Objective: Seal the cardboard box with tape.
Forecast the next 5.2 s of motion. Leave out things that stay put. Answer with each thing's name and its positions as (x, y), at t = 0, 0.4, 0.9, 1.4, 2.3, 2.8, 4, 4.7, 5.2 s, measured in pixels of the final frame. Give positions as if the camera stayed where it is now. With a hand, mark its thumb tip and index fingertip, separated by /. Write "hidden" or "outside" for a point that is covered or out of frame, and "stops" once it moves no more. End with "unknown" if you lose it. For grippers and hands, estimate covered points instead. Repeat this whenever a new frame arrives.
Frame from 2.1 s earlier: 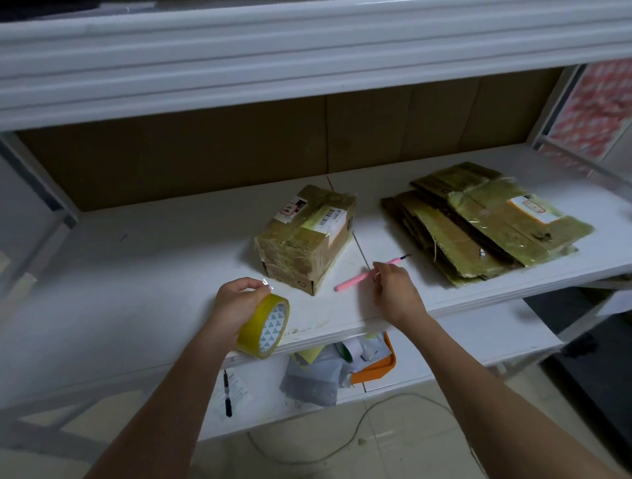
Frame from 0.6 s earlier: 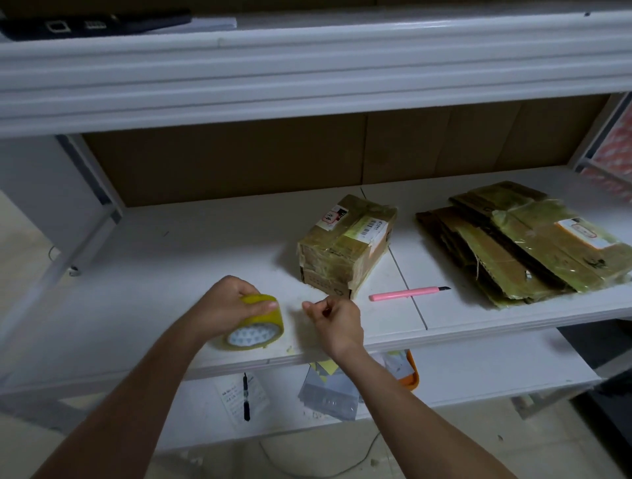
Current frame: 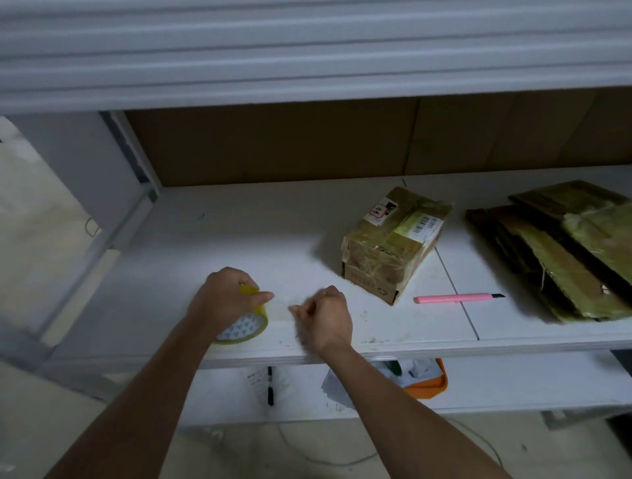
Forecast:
yellow tape roll: (242, 321) (247, 321) (274, 311) stops
small cardboard box with labels: (395, 244) (395, 244) (393, 240) (380, 257) (378, 257) (378, 257) (376, 272) (366, 277) (366, 260)
left hand: (273, 292)/(258, 295) (278, 292)/(260, 279) (352, 274)/(382, 238) (370, 291)/(387, 264) (372, 289)/(383, 255) (372, 274)/(380, 252) (359, 279)/(355, 246) (351, 297)/(348, 263) (347, 269)/(343, 249)
right hand: (294, 302)/(308, 316) (322, 307)/(325, 292) (402, 288)/(395, 241) (388, 280)/(392, 259) (388, 286)/(393, 257) (395, 274)/(390, 254) (407, 230)/(418, 227) (399, 213)/(409, 233) (389, 275)/(403, 236)

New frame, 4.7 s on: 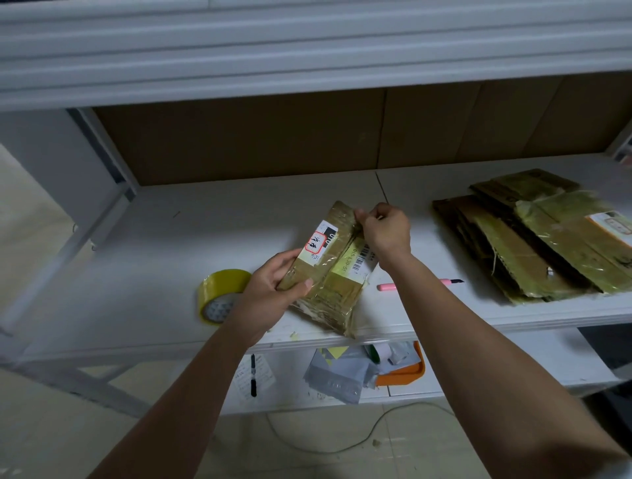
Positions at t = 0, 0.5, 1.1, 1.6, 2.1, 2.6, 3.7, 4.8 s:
yellow tape roll: (223, 296) (223, 296) (223, 296) (223, 296) (223, 296) (223, 296) (189, 310) (208, 280)
small cardboard box with labels: (330, 267) (327, 249) (331, 246) (335, 242) (335, 254) (332, 247) (341, 247) (341, 247)
left hand: (308, 285)/(306, 252) (303, 258)/(300, 239) (311, 269)/(316, 241) (319, 265)/(318, 239) (319, 286)/(320, 253) (320, 274)/(317, 233) (213, 292)/(218, 274) (227, 280)/(234, 253)
right hand: (357, 204)/(366, 223) (338, 262)/(355, 225) (350, 268)/(341, 246) (358, 255)/(348, 242) (356, 275)/(347, 254) (366, 262)/(355, 224) (260, 307)/(249, 287) (295, 250)/(296, 254)

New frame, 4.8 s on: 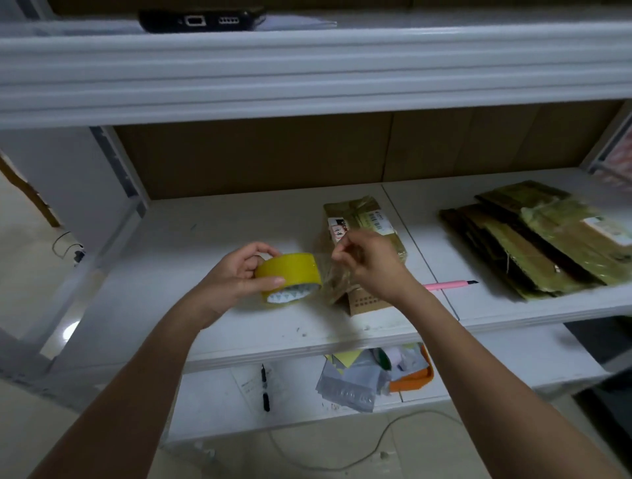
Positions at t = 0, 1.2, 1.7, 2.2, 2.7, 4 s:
yellow tape roll: (288, 278) (315, 293) (325, 311) (325, 310) (326, 311) (286, 336)
small cardboard box with labels: (363, 247) (363, 247) (363, 247) (363, 247) (370, 255) (318, 274)
left hand: (281, 283)/(282, 258) (343, 248)/(333, 262) (352, 275)/(352, 279) (355, 272)/(349, 276) (356, 273)/(349, 277) (315, 293)/(307, 303)
right hand: (336, 254)/(338, 257) (406, 243)/(417, 235) (410, 265)/(415, 259) (417, 266)/(432, 263) (422, 269)/(413, 258) (351, 270)/(351, 260)

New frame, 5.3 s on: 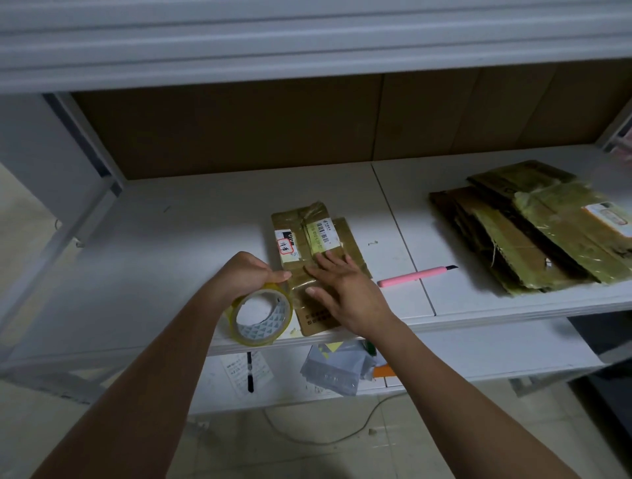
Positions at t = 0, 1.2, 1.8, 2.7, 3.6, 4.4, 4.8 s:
yellow tape roll: (260, 315) (241, 315) (233, 317) (240, 315) (235, 315) (236, 316) (225, 323)
pink utility knife: (416, 276) (416, 276) (397, 269) (315, 289) (328, 265) (401, 283) (401, 283)
left hand: (293, 272)/(280, 285) (269, 279)/(262, 285) (263, 283)/(259, 286) (261, 276)/(260, 285) (249, 273)/(250, 278) (253, 275)/(256, 279) (241, 288)/(248, 289)
right hand: (309, 286)/(307, 262) (321, 273)/(310, 258) (414, 270)/(416, 266) (289, 284)/(293, 285) (301, 251)/(307, 244) (356, 265)/(347, 254) (238, 295)/(250, 309)

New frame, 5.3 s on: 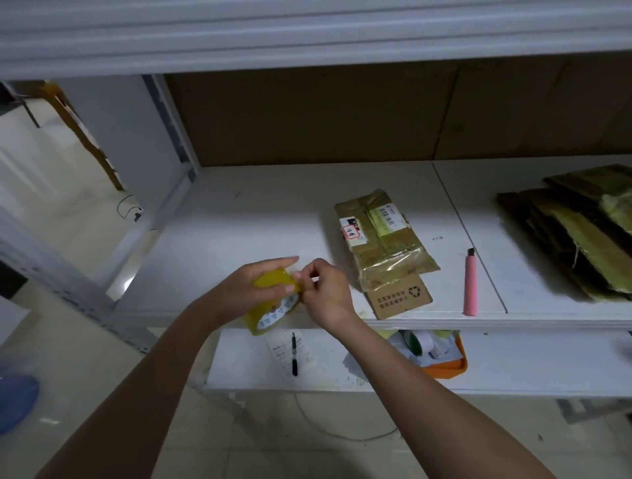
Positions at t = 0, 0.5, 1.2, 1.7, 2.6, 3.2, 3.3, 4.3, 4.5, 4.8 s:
yellow tape roll: (273, 302) (236, 295) (247, 278) stops
small cardboard box with labels: (382, 249) (382, 249) (382, 249) (385, 261) stops
left hand: (292, 286)/(299, 255) (267, 273)/(243, 269) (292, 238)/(282, 234) (350, 265)/(356, 274) (383, 284)/(380, 263) (344, 293)/(384, 264) (359, 291)/(384, 262) (371, 283)/(383, 261) (373, 282)/(386, 260) (375, 280)/(381, 263)
right hand: (297, 270)/(301, 279) (292, 267)/(300, 274) (358, 232)/(359, 225) (410, 262)/(406, 249) (396, 281)/(403, 251) (438, 288)/(407, 256) (433, 290)/(407, 257) (409, 280)/(404, 255) (408, 275)/(404, 253) (404, 271)/(403, 254)

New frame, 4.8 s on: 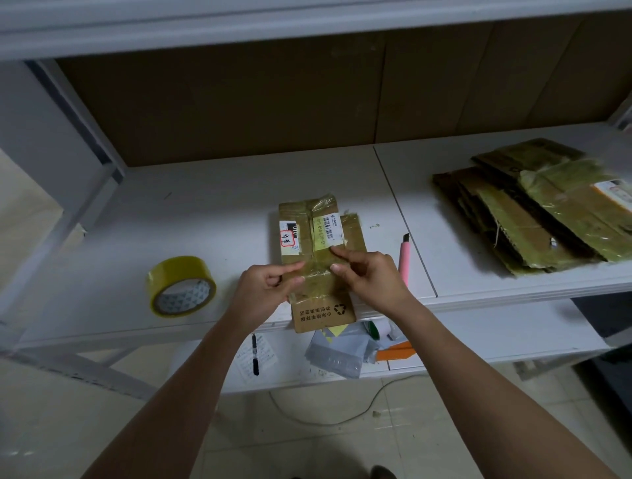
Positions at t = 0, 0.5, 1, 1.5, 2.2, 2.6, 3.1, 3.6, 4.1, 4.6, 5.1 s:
yellow tape roll: (182, 286) (182, 286) (182, 286) (182, 286) (182, 286) (182, 286) (189, 292) (174, 298) (177, 288) (255, 260) (252, 285)
small cardboard box with labels: (316, 259) (303, 257) (297, 250) (304, 240) (321, 245) stops
left hand: (301, 279)/(306, 261) (272, 244)/(248, 209) (280, 249)/(244, 214) (270, 240)/(258, 220) (304, 270)/(305, 257) (298, 268)/(299, 240) (195, 268)/(189, 258) (158, 294)/(161, 277) (142, 285)/(146, 272) (237, 262)/(236, 234) (289, 262)/(280, 250)
right hand: (330, 267)/(332, 248) (340, 251)/(325, 222) (321, 272)/(333, 277) (316, 260)/(323, 247) (348, 268)/(345, 255) (354, 268)/(347, 252) (252, 267)/(236, 257) (217, 285)/(204, 284) (220, 257)/(214, 259) (314, 232)/(307, 236) (366, 250)/(372, 245)

